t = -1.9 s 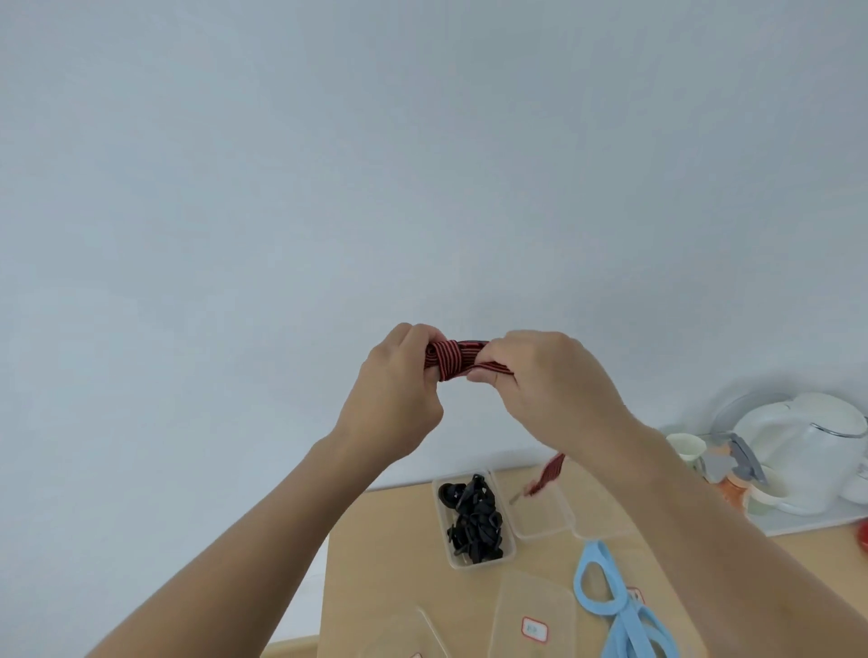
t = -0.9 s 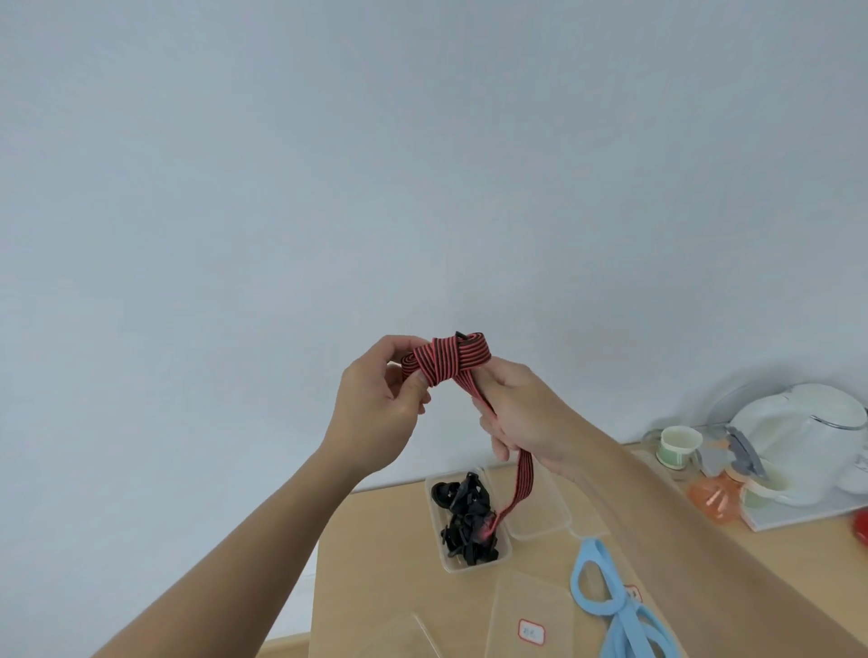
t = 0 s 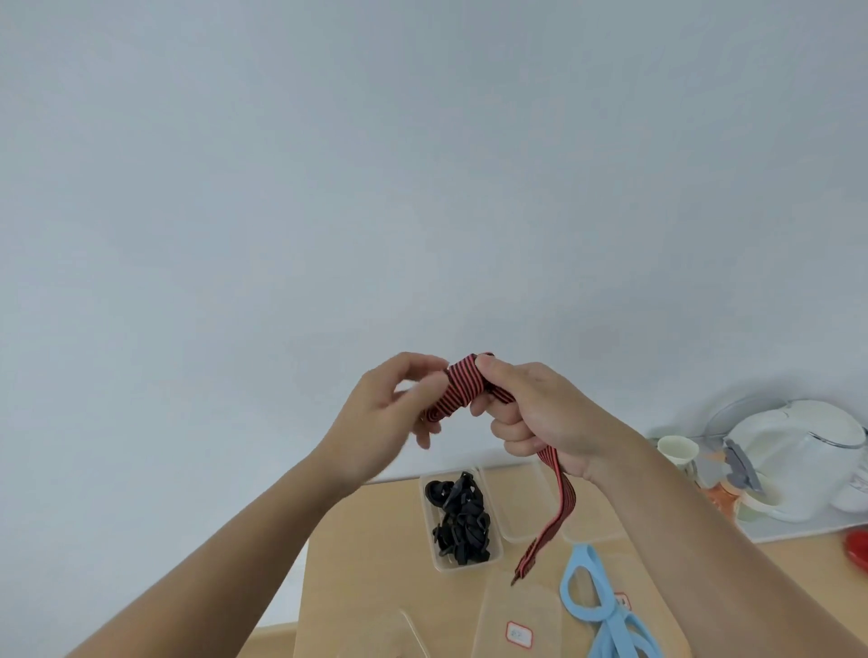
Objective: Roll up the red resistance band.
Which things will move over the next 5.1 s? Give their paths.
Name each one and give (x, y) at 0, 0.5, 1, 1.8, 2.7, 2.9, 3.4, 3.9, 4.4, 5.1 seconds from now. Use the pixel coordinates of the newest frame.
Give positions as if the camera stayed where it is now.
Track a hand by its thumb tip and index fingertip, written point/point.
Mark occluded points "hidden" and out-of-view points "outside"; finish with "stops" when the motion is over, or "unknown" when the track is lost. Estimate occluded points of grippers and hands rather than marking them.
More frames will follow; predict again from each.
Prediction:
red and black striped elastic band with hook: (464, 383) (463, 379) (464, 382) (478, 384) (470, 378) (468, 388) (453, 373) (469, 375) (473, 386) (462, 405)
left hand: (448, 379)/(452, 381) (461, 385)/(445, 380) (439, 383)/(463, 392) (459, 377)/(476, 370) (459, 367)/(466, 358) (462, 382)/(478, 366) (475, 386)/(459, 357) (459, 370)/(455, 368) (454, 375)/(474, 382) (476, 367)/(465, 410)
right hand: (478, 357)/(477, 410) (480, 346)/(474, 409) (482, 358)/(495, 410) (474, 368)/(470, 417) (458, 382)/(453, 417) (452, 399)/(452, 435) (456, 397)/(450, 399) (478, 373)/(488, 342) (476, 409)/(499, 382) (455, 402)/(458, 389)

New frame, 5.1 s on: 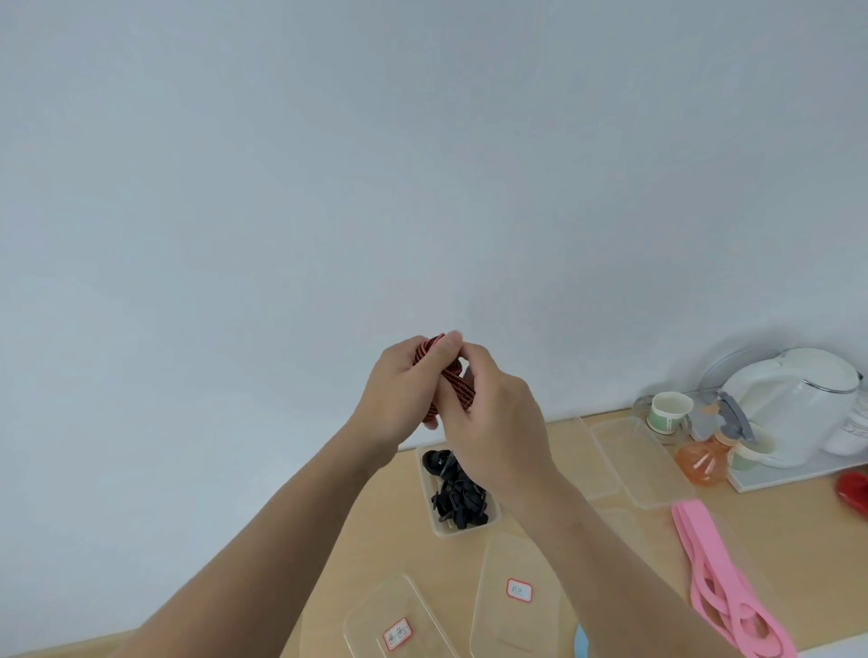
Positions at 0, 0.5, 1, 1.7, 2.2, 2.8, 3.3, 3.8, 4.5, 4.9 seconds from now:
red and black striped elastic band with hook: (445, 373) (422, 376) (430, 379) (448, 370) (458, 384) (457, 386) (445, 393) (476, 410) (516, 439) (509, 453)
left hand: (457, 334)/(447, 378) (435, 326)/(430, 361) (440, 355)/(435, 357) (476, 357)/(490, 384) (460, 398)/(464, 364) (442, 396)/(463, 357) (445, 403)/(450, 365) (477, 412)/(484, 382) (503, 429)/(504, 421) (519, 445)/(511, 436)
right hand: (436, 371)/(441, 357) (418, 392)/(452, 376) (465, 358)/(443, 374) (491, 370)/(478, 381) (506, 374)/(514, 416) (485, 357)/(506, 397) (480, 411)/(487, 415) (494, 386)/(476, 428) (513, 450)/(522, 432) (515, 463)/(515, 450)

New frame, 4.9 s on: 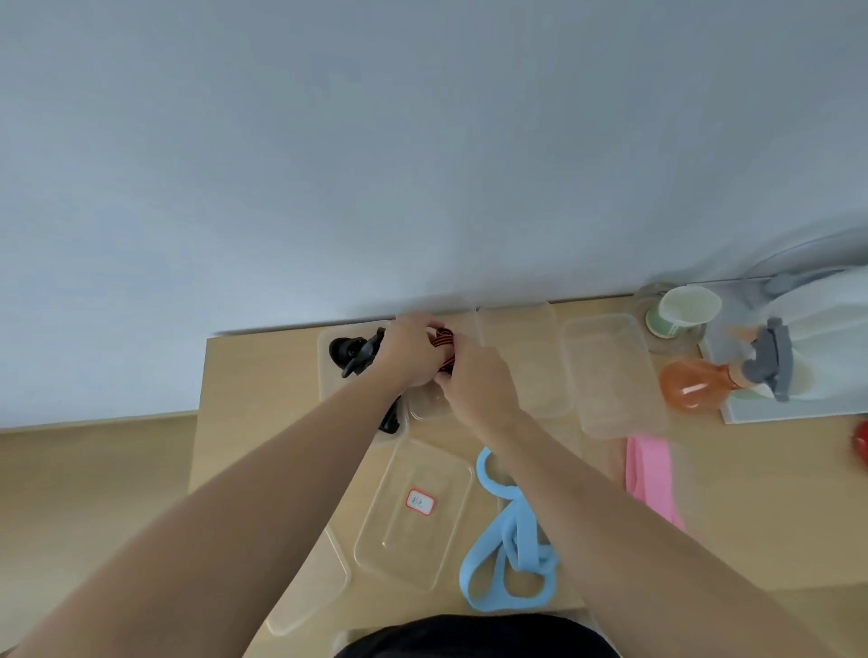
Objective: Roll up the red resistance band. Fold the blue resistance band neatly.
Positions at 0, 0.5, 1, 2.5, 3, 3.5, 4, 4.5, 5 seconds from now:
red and black striped elastic band with hook: (443, 347) (456, 364) stops
blue resistance band with loop handles: (515, 502) (515, 502) (518, 498) outside outside outside (757, 550) (679, 473) (586, 432)
left hand: (452, 345)/(447, 327) (458, 394)/(455, 398) (503, 470)/(479, 439) (640, 538)/(630, 515) (733, 571)/(741, 543) (797, 573)/(759, 532) (664, 511)/(662, 486) (632, 466)/(630, 449) (554, 419)/(568, 414)
right hand: (441, 368)/(447, 348) (495, 382)/(502, 387) (527, 479)/(531, 457) (659, 544)/(675, 569) (750, 545)/(781, 566) (812, 530)/(800, 523) (760, 443)/(770, 449) (678, 364)/(680, 359) (601, 311)/(603, 317)

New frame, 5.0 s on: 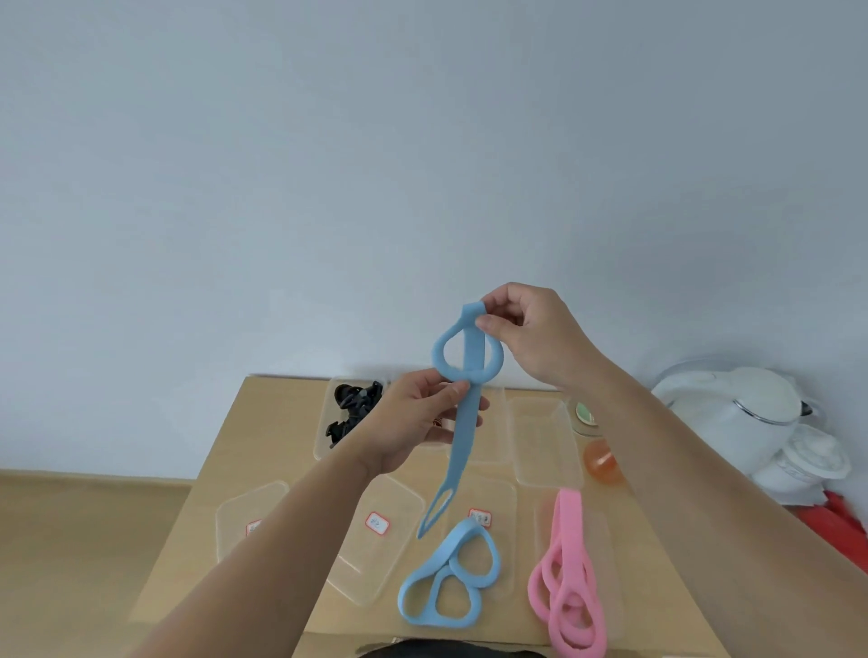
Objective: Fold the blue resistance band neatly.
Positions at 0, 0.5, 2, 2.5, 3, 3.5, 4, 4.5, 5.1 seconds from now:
blue resistance band with loop handles: (469, 373) (449, 375) (446, 384) (445, 374) (435, 374) (431, 370) (449, 374) (443, 381) (436, 389)
left hand: (463, 385)/(475, 393) (445, 386)/(464, 399) (453, 377)/(465, 375) (450, 371)/(459, 364) (440, 371)/(450, 364) (438, 365)/(448, 351) (434, 389)/(461, 373) (441, 392)/(455, 373) (432, 373)/(463, 385)
right hand: (482, 320)/(478, 315) (459, 320)/(452, 317) (472, 396)/(455, 394) (478, 419)/(454, 404) (484, 395)/(441, 380) (438, 388)/(440, 387) (474, 342)/(474, 343) (476, 362)/(471, 371) (452, 375)/(449, 365)

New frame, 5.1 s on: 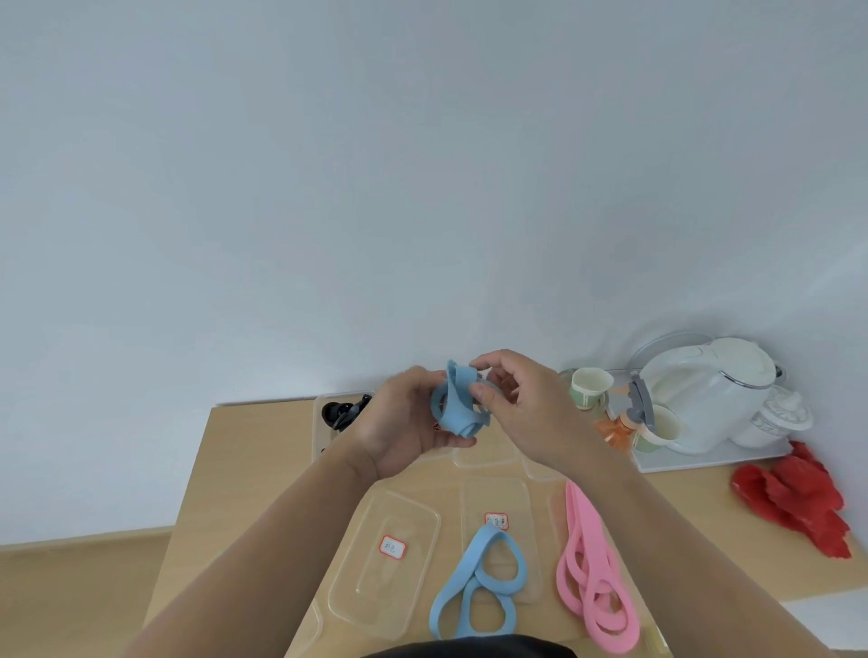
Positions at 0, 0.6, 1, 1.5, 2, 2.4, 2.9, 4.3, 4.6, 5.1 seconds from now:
blue resistance band with loop handles: (460, 400) (467, 389) (485, 394) (481, 430) (482, 425) (480, 439) stops
blue resistance band with loop handles: (477, 582) (477, 582) (477, 582) (477, 582) (477, 582) (485, 588) (510, 582) (723, 479) (625, 459) (525, 412)
left hand: (454, 383)/(486, 391) (472, 386)/(478, 387) (475, 390)/(470, 384) (483, 412)/(489, 404) (471, 413)/(471, 404) (483, 544)/(473, 526) (521, 519)/(526, 546) (614, 389)/(650, 376) (581, 371)/(583, 353) (500, 338)/(506, 336)
right hand: (474, 383)/(470, 372) (492, 371)/(486, 375) (507, 392)/(512, 395) (502, 452)/(502, 461) (468, 442)/(472, 440) (507, 548)/(519, 542) (518, 529)/(524, 530) (696, 407)/(736, 409) (660, 349)/(614, 364) (535, 346)/(523, 333)

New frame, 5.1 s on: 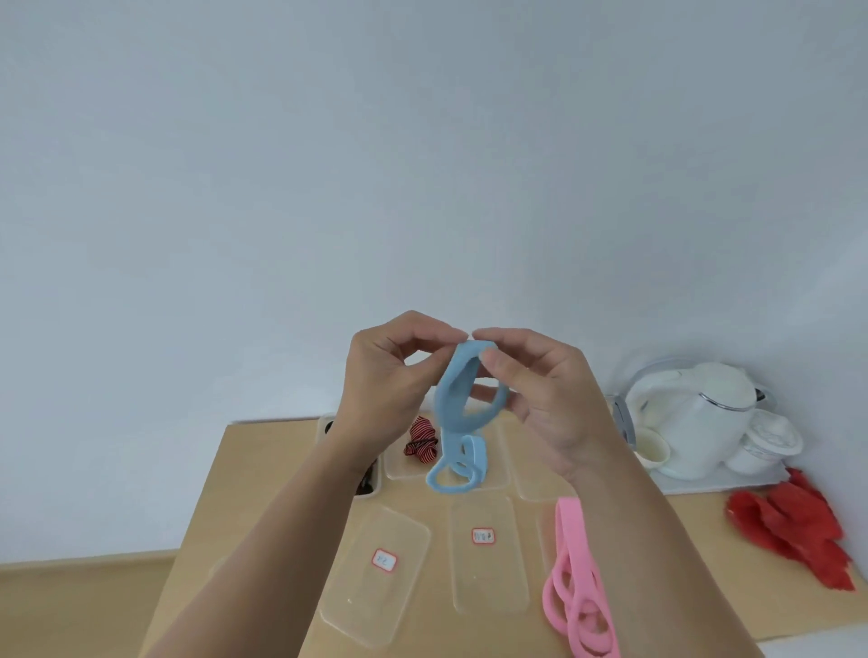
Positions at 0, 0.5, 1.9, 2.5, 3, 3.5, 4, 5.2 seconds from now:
blue resistance band with loop handles: (464, 403) (432, 367) (442, 368) (452, 388) (445, 380) (454, 364) (459, 379) (448, 400)
left hand: (459, 349)/(462, 346) (417, 311)/(444, 323) (449, 361)/(463, 403) (455, 345)/(480, 376) (455, 351)/(469, 360) (465, 386)/(475, 397) (454, 389)/(476, 409) (449, 413)/(466, 413)
right hand: (484, 354)/(475, 344) (450, 319)/(448, 304) (461, 322)/(457, 309) (470, 386)/(453, 381) (476, 418)/(457, 391) (457, 374)/(467, 362) (471, 368)/(471, 348) (476, 407)/(475, 428)

